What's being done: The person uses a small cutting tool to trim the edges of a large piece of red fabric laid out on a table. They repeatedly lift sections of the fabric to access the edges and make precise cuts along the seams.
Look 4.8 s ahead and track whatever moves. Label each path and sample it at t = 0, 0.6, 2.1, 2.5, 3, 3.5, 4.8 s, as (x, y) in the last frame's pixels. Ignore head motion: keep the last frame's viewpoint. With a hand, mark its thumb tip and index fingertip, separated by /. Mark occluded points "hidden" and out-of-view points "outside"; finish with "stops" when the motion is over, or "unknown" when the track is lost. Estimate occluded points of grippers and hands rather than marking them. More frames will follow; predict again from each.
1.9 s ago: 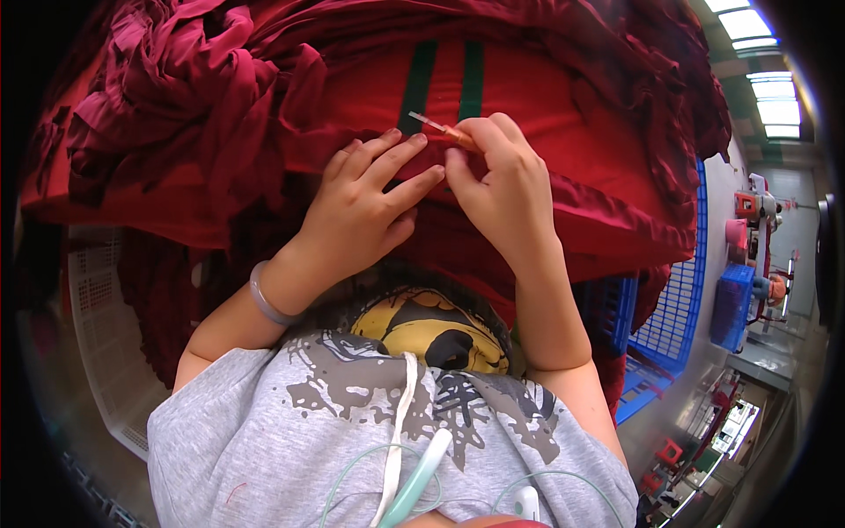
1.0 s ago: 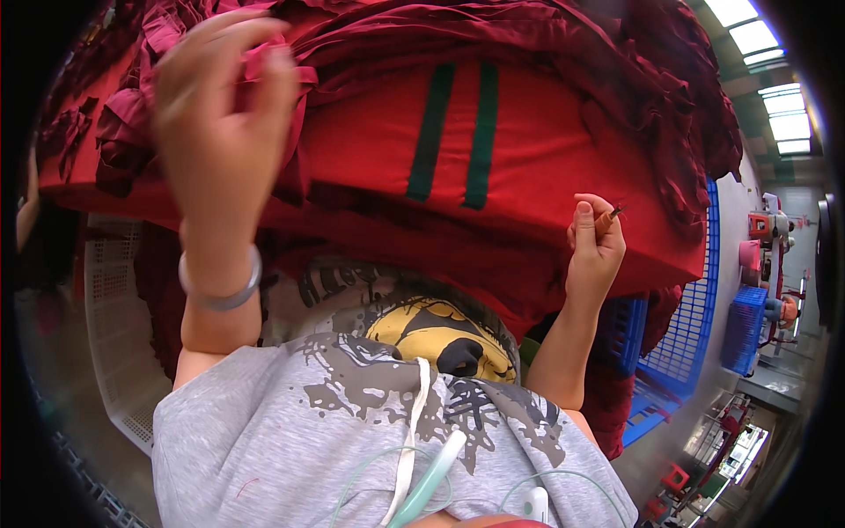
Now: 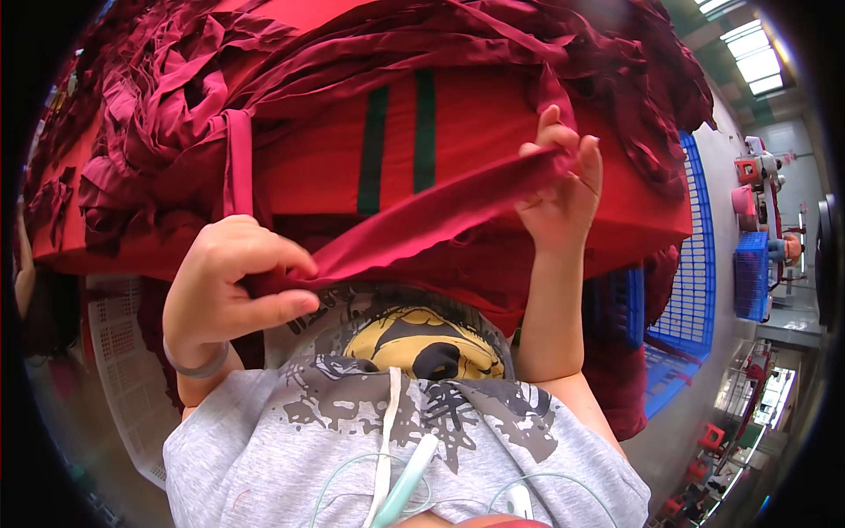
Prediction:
orange-handled seam ripper: hidden hidden hidden (592, 198) (426, 199) (415, 204) (426, 142)
long crimson fabric strip: (396, 227) (437, 179) (458, 185) (443, 187) (419, 193) (406, 193) (407, 184)
left hand: (310, 309)/(303, 274) (349, 162)/(334, 144) (256, 182)/(263, 189) (337, 215)/(353, 182) (395, 233)/(405, 185) (387, 232)/(394, 182) (382, 235)/(405, 192)
right hand: (596, 141)/(566, 108) (726, 330)/(724, 314) (681, 230)/(680, 233) (586, 217)/(603, 187) (435, 232)/(431, 201) (428, 236)/(419, 205) (440, 173)/(435, 146)

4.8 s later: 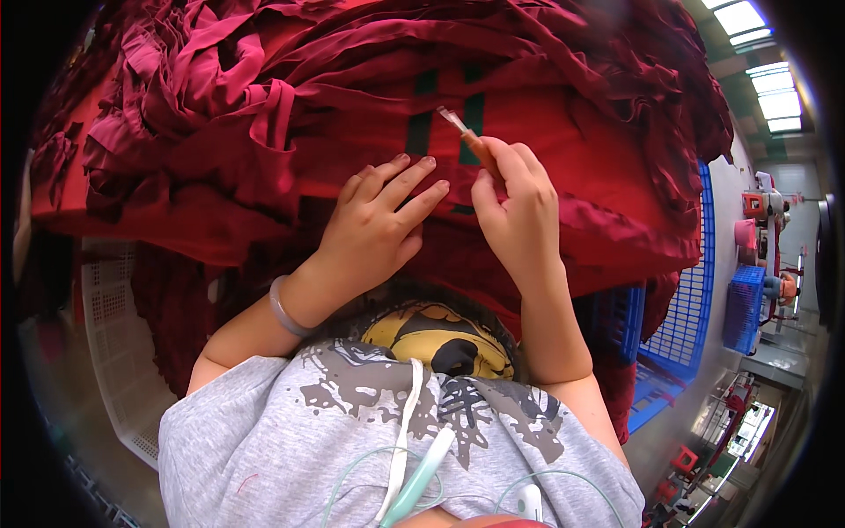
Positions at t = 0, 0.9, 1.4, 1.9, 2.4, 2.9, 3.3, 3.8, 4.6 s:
orange-handled seam ripper: (474, 141) (601, 267) (574, 262) (658, 276) (695, 283) (714, 286) (696, 259) (635, 188) (473, 188)
long crimson fabric strip: (446, 180) (298, 120) hidden hidden hidden hidden hidden hidden hidden
long crimson fabric strip: hidden hidden (485, 145) (458, 277) (509, 207) (457, 193) (489, 196) (473, 190) (450, 188)
left hand: (413, 226)/(444, 187) (297, 127)/(309, 94) (443, 189)/(434, 170) (383, 328)/(370, 314) (437, 166)/(415, 146) (362, 153)/(335, 155) (348, 146)/(329, 147) (420, 221)/(431, 179) (439, 228)/(438, 178)
right hand: (484, 174)/(483, 147) (569, 241)/(575, 277) (541, 246)/(513, 244) (616, 198)/(601, 168) (711, 341)/(712, 331) (714, 263)/(710, 254) (707, 256)/(715, 255) (619, 209)/(639, 181) (479, 222)/(484, 190)

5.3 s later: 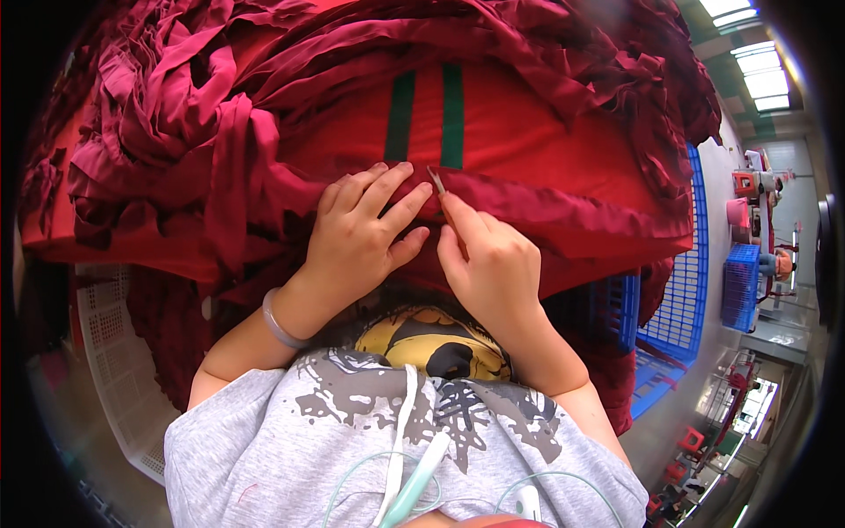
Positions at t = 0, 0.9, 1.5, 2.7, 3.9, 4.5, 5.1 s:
orange-handled seam ripper: (442, 195) (469, 194) (459, 170) (517, 231) (587, 289) (458, 234) hidden
long crimson fabric strip: (433, 190) (439, 188) (436, 190) (464, 245) hidden hidden hidden
long crimson fabric strip: hidden hidden hidden hidden hidden (409, 177) (442, 198)
left hand: (418, 231)/(426, 187) (416, 233)/(428, 188) (416, 235)/(422, 188) (440, 253)/(441, 236) (379, 107)/(370, 88) (342, 247)/(327, 217) (292, 198)/(283, 200)
right hand: (452, 223)/(453, 191) (472, 221)/(472, 189) (473, 192)/(477, 169) (487, 252)/(496, 214) (549, 252)/(559, 287) (422, 227)/(385, 240) (722, 219)/(718, 199)

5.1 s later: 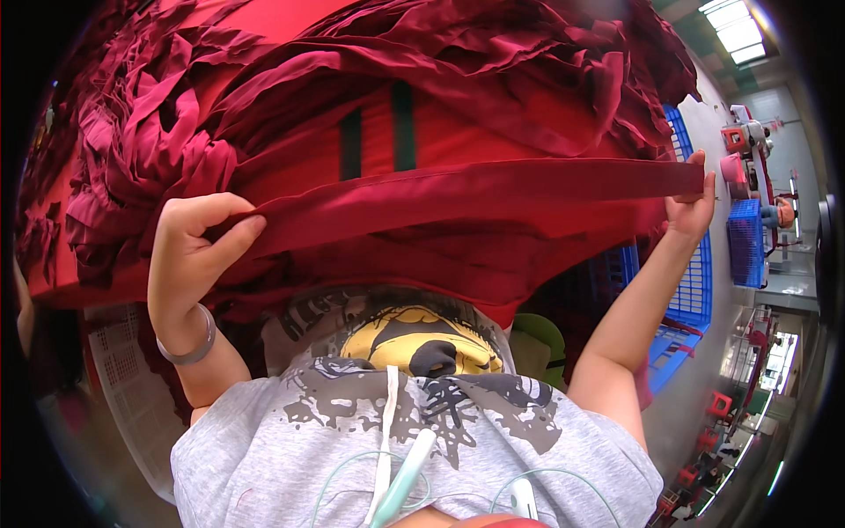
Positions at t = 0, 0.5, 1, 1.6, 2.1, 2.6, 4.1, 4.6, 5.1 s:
orange-handled seam ripper: hidden hidden hidden (406, 205) (445, 165) (412, 171) (429, 146) (459, 133) (543, 212)
long crimson fabric strip: (403, 197) (415, 198) (430, 198) (398, 199) (401, 197) (391, 197) (398, 193) (395, 190) (208, 163)
left hand: (258, 219)/(250, 223) (298, 196)/(285, 186) (334, 212)/(341, 178) (372, 241)/(386, 191) (369, 243)/(386, 193) (365, 240)/(374, 193) (364, 244)/(385, 198) (357, 234)/(374, 197) (197, 184)/(193, 155)
right hand: (708, 171)/(700, 151) (668, 181)/(673, 187) (683, 178)/(685, 190) (422, 244)/(416, 208) (442, 187)/(447, 159) (411, 204)/(414, 171) (434, 172)/(437, 134) (437, 137)/(439, 149) (505, 201)/(540, 232)

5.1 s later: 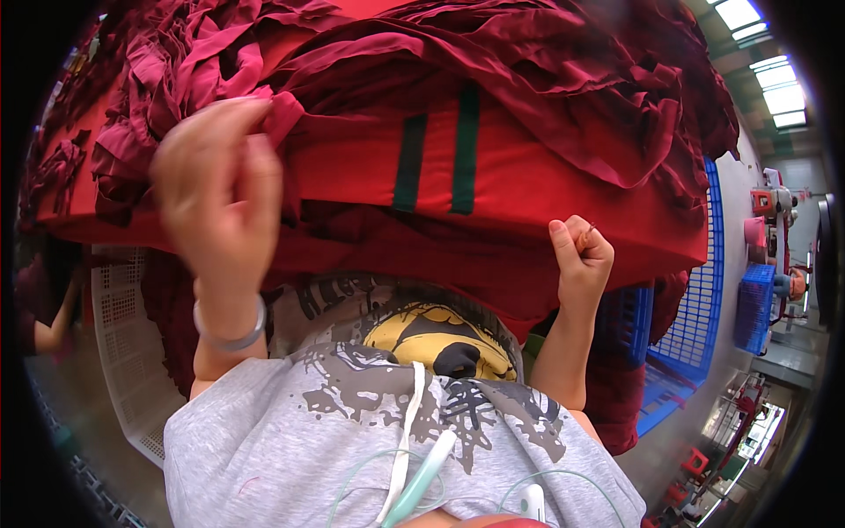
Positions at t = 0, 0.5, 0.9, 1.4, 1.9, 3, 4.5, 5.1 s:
orange-handled seam ripper: (585, 239) (513, 257) (528, 165) hidden hidden (459, 197) (450, 199) (472, 160)
long crimson fabric strip: hidden (393, 201) (366, 222) (448, 187) (485, 198) (451, 193) (443, 190) (450, 191)
left hand: (256, 135)/(260, 104) (351, 255)/(341, 237) (283, 295)/(261, 264) (271, 154)/(277, 148) (367, 162)/(357, 153) (421, 225)/(443, 180) (410, 227)/(435, 186) (410, 229)/(438, 191)
right hand: (551, 221)/(578, 257) (474, 243)/(469, 282) (530, 161)/(501, 133) (720, 250)/(718, 235) (717, 242)/(723, 247) (463, 235)/(465, 203) (455, 234)/(458, 201) (469, 197)/(479, 162)

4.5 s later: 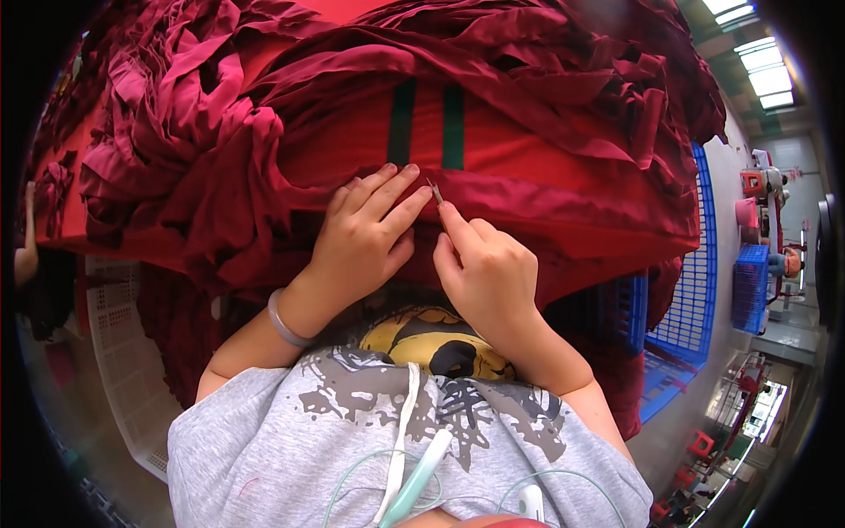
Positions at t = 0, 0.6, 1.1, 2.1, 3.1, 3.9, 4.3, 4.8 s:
orange-handled seam ripper: (440, 202) (460, 162) (566, 200) (560, 264) (469, 204) hidden hidden hidden
long crimson fabric strip: (433, 193) (440, 194) (296, 247) hidden hidden hidden hidden hidden
long crimson fabric strip: hidden hidden hidden hidden (383, 196) (456, 210) (501, 172) (487, 218)
left hand: (402, 232)/(425, 189) (402, 233)/(428, 194) (117, 246)/(119, 226) (373, 125)/(370, 105) (302, 273)/(311, 238) (315, 202)/(292, 215) (240, 154)/(260, 131) (284, 174)/(261, 186)
right hand: (447, 236)/(448, 204) (459, 199)/(467, 163) (568, 209)/(555, 190) (517, 233)/(536, 271) (435, 188)/(417, 202) (721, 265)/(717, 255) (726, 274)/(722, 273) (730, 241)/(733, 242)

